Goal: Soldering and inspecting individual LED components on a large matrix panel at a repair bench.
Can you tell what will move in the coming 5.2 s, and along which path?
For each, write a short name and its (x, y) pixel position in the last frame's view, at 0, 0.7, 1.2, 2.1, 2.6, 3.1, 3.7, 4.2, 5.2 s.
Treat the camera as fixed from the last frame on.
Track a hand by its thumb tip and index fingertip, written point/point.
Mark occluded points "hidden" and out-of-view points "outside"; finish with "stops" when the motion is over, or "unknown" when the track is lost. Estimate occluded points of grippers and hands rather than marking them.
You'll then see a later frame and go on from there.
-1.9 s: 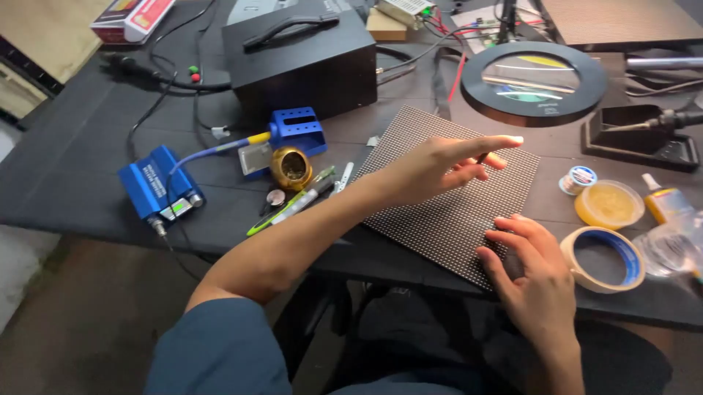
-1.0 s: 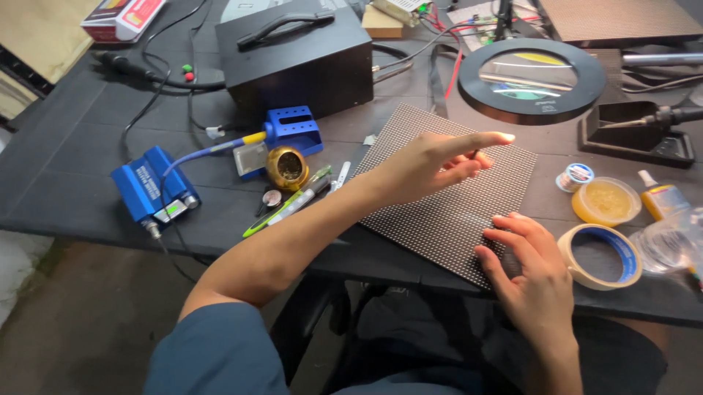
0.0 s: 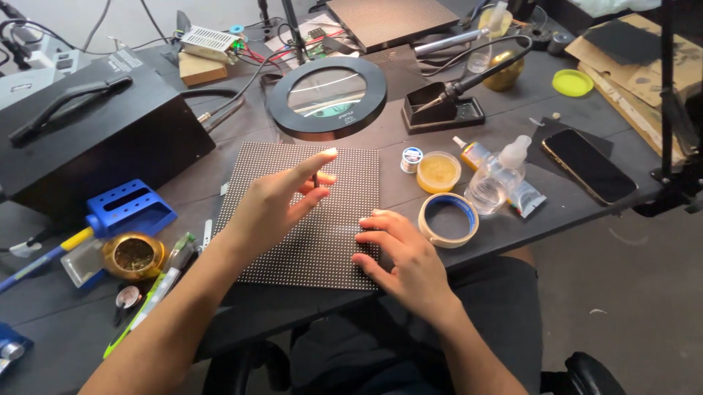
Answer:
small black screwdriver with pink cap: (315, 179) (314, 180) (318, 177) (326, 186) (321, 212) (325, 213) (324, 209) (328, 182) (332, 182)
left hand: (325, 193)/(332, 151) (320, 194)/(325, 146) (327, 195)/(324, 163) (316, 189)/(317, 191) (322, 215)/(316, 208) (320, 214)/(312, 209) (324, 210)/(313, 207) (346, 191)/(349, 174) (345, 193)/(343, 157)

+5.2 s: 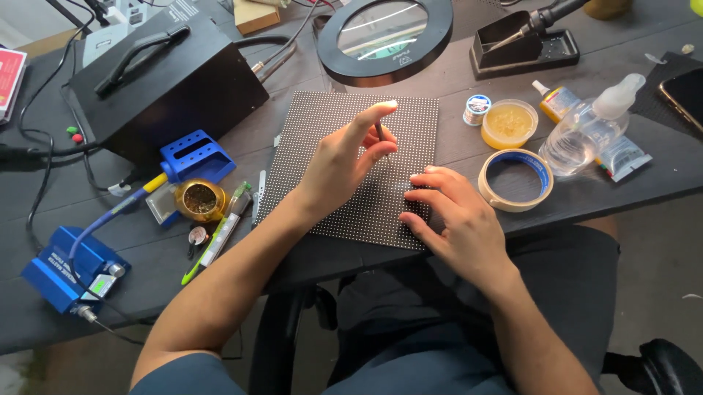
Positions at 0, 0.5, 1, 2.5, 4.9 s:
left hand: (394, 146)/(393, 104) (388, 147)/(394, 105) (388, 150)/(405, 122) (394, 150)/(403, 102) (381, 160)/(396, 121)
right hand: (404, 212)/(407, 197) (400, 216)/(405, 199) (396, 224)/(395, 206) (397, 220)/(403, 201) (503, 139)/(493, 87)

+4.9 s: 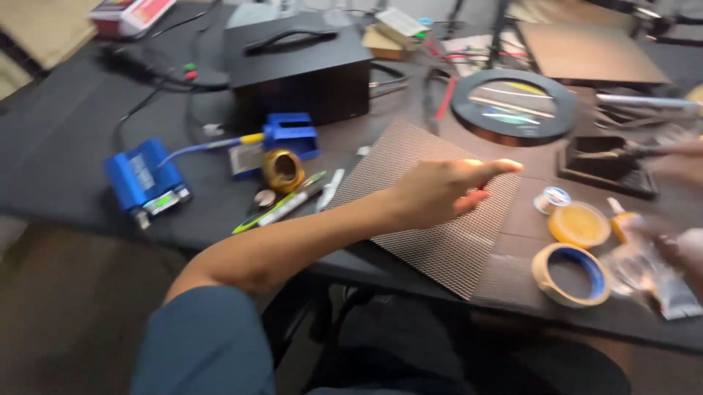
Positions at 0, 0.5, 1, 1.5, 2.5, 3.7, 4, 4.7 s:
left hand: (481, 196)/(516, 168) (471, 197)/(501, 164) (482, 200)/(528, 165) (490, 189)/(528, 159) (499, 183)/(528, 154) (497, 181)/(516, 152) (491, 182)/(511, 151) (501, 182)/(528, 151)
right hand: (627, 217)/(629, 173) (243, 338)/(175, 225) (486, 261)/(483, 225) (471, 213)/(485, 193) (467, 208)/(473, 206) (473, 211)/(476, 208) (473, 210)/(476, 208) (510, 224)/(503, 212)

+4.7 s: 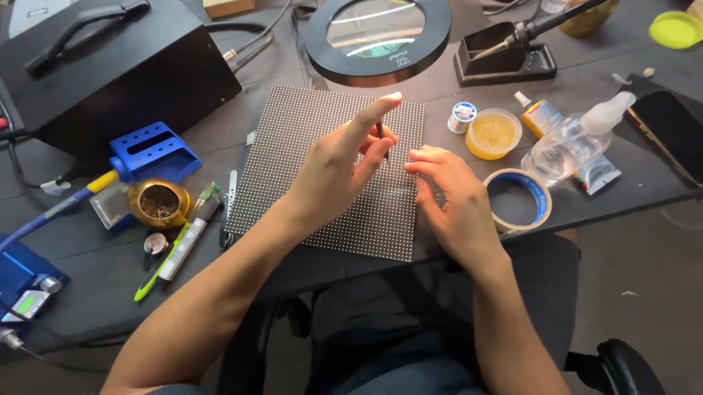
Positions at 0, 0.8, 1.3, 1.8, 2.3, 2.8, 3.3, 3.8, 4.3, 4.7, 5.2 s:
small black screwdriver with pink cap: (381, 133) (404, 145) (413, 149) (399, 146) (395, 142) (396, 141) (394, 141) stops
left hand: (386, 140)/(397, 96) (405, 153)/(429, 111) (404, 155)/(443, 128) (412, 156)/(426, 114) (400, 157)/(423, 109) (399, 156)/(426, 107) (403, 160)/(422, 111) stops
right hand: (416, 178)/(404, 168) (415, 195)/(412, 182) (411, 204)/(411, 191) (404, 205)/(404, 187) (384, 177)/(384, 153) (385, 177)/(392, 167) (384, 180)/(391, 176) (384, 180)/(392, 175) (387, 181)/(392, 179) (387, 182)/(387, 179) (386, 178)/(393, 179)

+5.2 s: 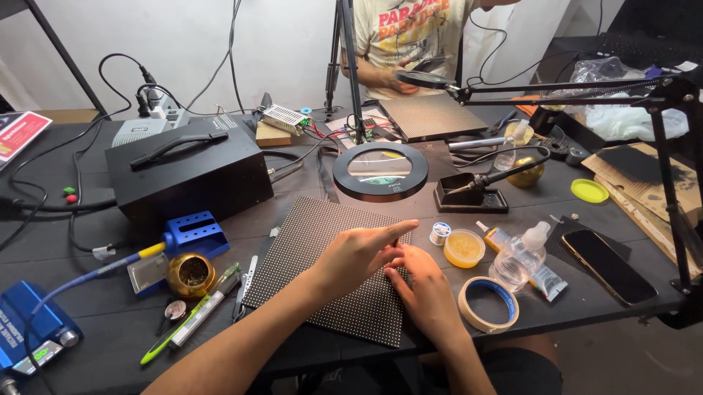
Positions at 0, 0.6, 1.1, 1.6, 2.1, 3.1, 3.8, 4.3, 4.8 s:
small black screwdriver with pink cap: (394, 242) (396, 239) (393, 242) (389, 242) (390, 239) (406, 244) (407, 246) (413, 256) (411, 252)
left hand: (401, 256)/(414, 222) (396, 255)/(413, 217) (394, 249)/(407, 222) (393, 241)/(407, 219) (395, 240)/(407, 218) (408, 247)/(419, 222) (409, 248)/(420, 225) (410, 264)/(440, 239) (419, 264)/(440, 241)
right hand: (387, 270)/(392, 271) (387, 271)/(391, 272) (388, 272)/(392, 272) (389, 270)/(394, 268) (391, 267)/(396, 268) (407, 289)/(414, 275) (407, 290)/(413, 275) (406, 296)/(407, 277) (401, 302)/(403, 280)

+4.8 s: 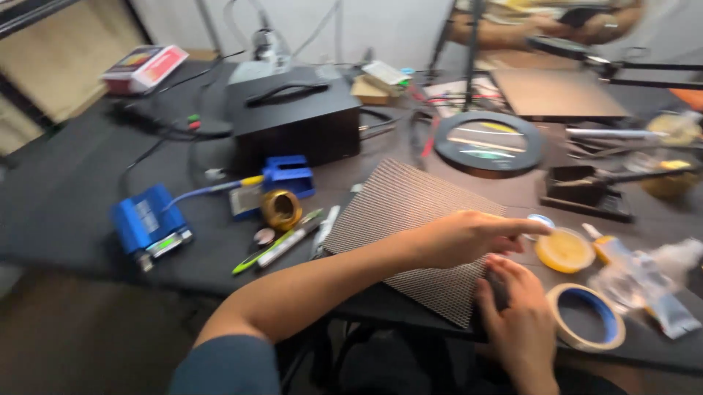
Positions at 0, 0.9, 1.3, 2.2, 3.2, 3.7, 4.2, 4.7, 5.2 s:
small black screwdriver with pink cap: (509, 234) (506, 227) (503, 235) (507, 230) (505, 231) (511, 230) (512, 234) (508, 230) (492, 229)
left hand: (512, 250)/(546, 231) (505, 243)/(536, 213) (513, 248)/(532, 217) (502, 241)/(543, 212) (512, 245)/(535, 213) (517, 244)/(542, 211) (517, 248)/(544, 209) (506, 240)/(538, 207) (496, 242)/(520, 211)
right hand: (480, 283)/(487, 262) (478, 282)/(484, 258) (477, 281)/(482, 258) (476, 282)/(482, 258) (482, 280)/(486, 259) (482, 279)/(487, 261) (490, 278)/(494, 274) (501, 283)/(513, 264) (502, 285)/(514, 262)

